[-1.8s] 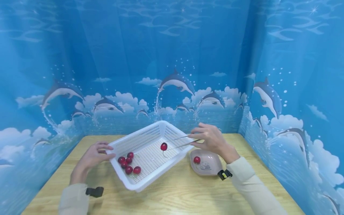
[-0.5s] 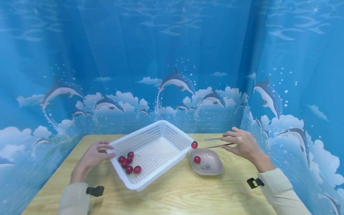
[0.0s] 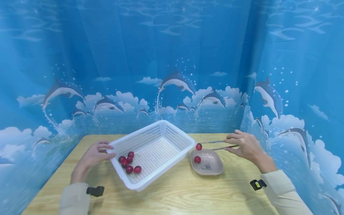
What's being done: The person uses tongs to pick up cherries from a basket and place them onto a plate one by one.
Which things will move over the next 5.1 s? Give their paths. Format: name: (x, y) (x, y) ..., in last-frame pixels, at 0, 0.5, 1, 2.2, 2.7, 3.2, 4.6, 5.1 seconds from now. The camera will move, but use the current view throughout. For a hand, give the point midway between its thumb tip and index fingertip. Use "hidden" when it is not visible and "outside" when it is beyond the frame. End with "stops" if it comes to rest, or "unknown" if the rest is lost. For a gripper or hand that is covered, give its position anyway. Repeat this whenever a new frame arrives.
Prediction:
metal tongs: (221, 145) (221, 149) (223, 152) (228, 143) (218, 135) (203, 132) (167, 139) (159, 141)
red cherry: (199, 147) (201, 151) (204, 154) (200, 156) stops
right hand: (224, 147) (223, 150) (226, 153) (224, 144) (215, 137) (199, 135) (169, 138) (161, 140)

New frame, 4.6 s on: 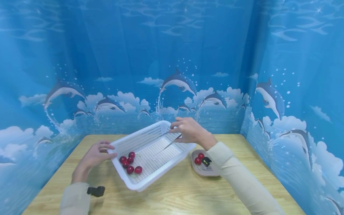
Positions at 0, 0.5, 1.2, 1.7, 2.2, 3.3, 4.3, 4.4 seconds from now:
metal tongs: (168, 139) (160, 141) (150, 145) (147, 150) (147, 152) (153, 147) (160, 145) (162, 144)
red cherry: (138, 170) (138, 170) (138, 170) (138, 170) (137, 169) (139, 163) (145, 159) (146, 158)
right hand: (170, 138) (162, 140) (152, 145) (148, 151) (147, 153) (152, 149) (160, 146) (162, 145)

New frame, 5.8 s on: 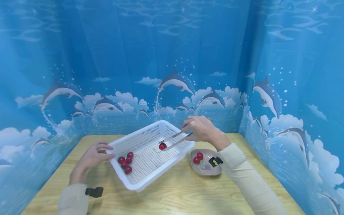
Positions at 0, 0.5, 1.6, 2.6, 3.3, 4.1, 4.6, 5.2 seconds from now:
metal tongs: (180, 137) (187, 137) (205, 137) (219, 144) (221, 149) (222, 150) (222, 147) (219, 137)
red cherry: (162, 146) (169, 146) (185, 145) (202, 152) (206, 157) stops
right hand: (181, 137) (188, 138) (206, 139) (221, 146) (223, 150) (223, 151) (224, 148) (220, 137)

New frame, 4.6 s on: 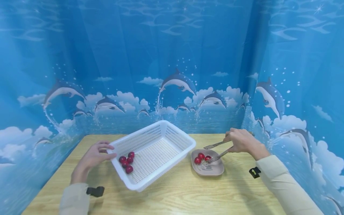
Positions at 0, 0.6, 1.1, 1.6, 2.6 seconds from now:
metal tongs: (224, 148) (221, 137) (212, 133) (195, 132) (167, 144)
right hand: (225, 149) (221, 138) (214, 133) (198, 133) (168, 144)

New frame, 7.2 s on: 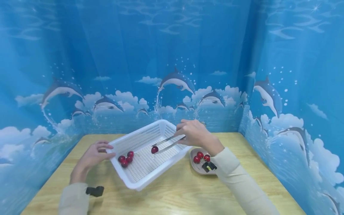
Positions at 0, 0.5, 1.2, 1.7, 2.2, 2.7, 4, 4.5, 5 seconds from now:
metal tongs: (173, 140) (184, 140) (202, 139) (213, 142) (216, 147) (217, 150) (220, 139) (206, 131) (184, 132)
dark red cherry: (155, 150) (166, 148) (182, 145) (193, 149) (199, 153) (203, 157) (201, 161) stops
right hand: (174, 141) (186, 140) (205, 140) (215, 143) (217, 148) (218, 152) (221, 141) (208, 132) (185, 133)

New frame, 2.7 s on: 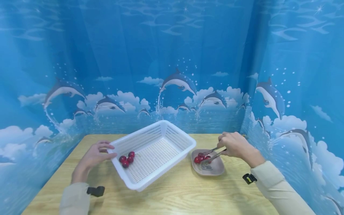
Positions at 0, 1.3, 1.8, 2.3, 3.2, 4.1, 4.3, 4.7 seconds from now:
metal tongs: (219, 151) (221, 141) (207, 132) (186, 133) (160, 135) (144, 141) (142, 144) (137, 147)
right hand: (220, 153) (223, 142) (209, 133) (186, 134) (165, 134) (145, 141) (141, 145) (135, 148)

